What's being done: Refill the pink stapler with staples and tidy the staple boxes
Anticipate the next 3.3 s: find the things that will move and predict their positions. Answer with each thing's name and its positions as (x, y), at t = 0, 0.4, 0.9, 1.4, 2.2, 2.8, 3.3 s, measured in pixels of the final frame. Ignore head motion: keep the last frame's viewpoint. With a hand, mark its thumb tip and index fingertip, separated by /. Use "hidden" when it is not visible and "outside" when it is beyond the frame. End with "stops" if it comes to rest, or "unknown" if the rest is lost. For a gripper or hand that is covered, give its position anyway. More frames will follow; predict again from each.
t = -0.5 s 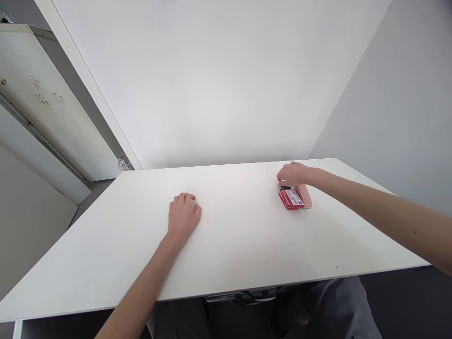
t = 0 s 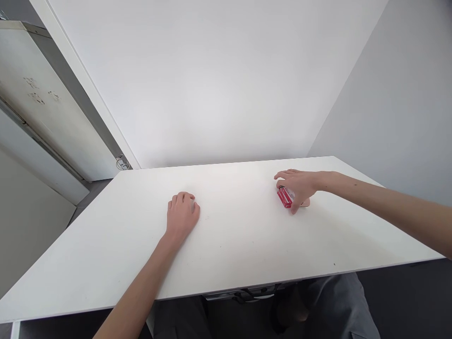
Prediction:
left hand: (194, 204)/(195, 201) (194, 204)/(195, 201) (194, 204)/(195, 201) (194, 204)/(196, 201) (204, 198)/(199, 188) (210, 190)/(204, 182) (209, 191)/(205, 183)
right hand: (293, 212)/(279, 193) (291, 210)/(280, 195) (293, 212)/(281, 196) (287, 214)/(271, 195) (237, 198)/(233, 187) unknown

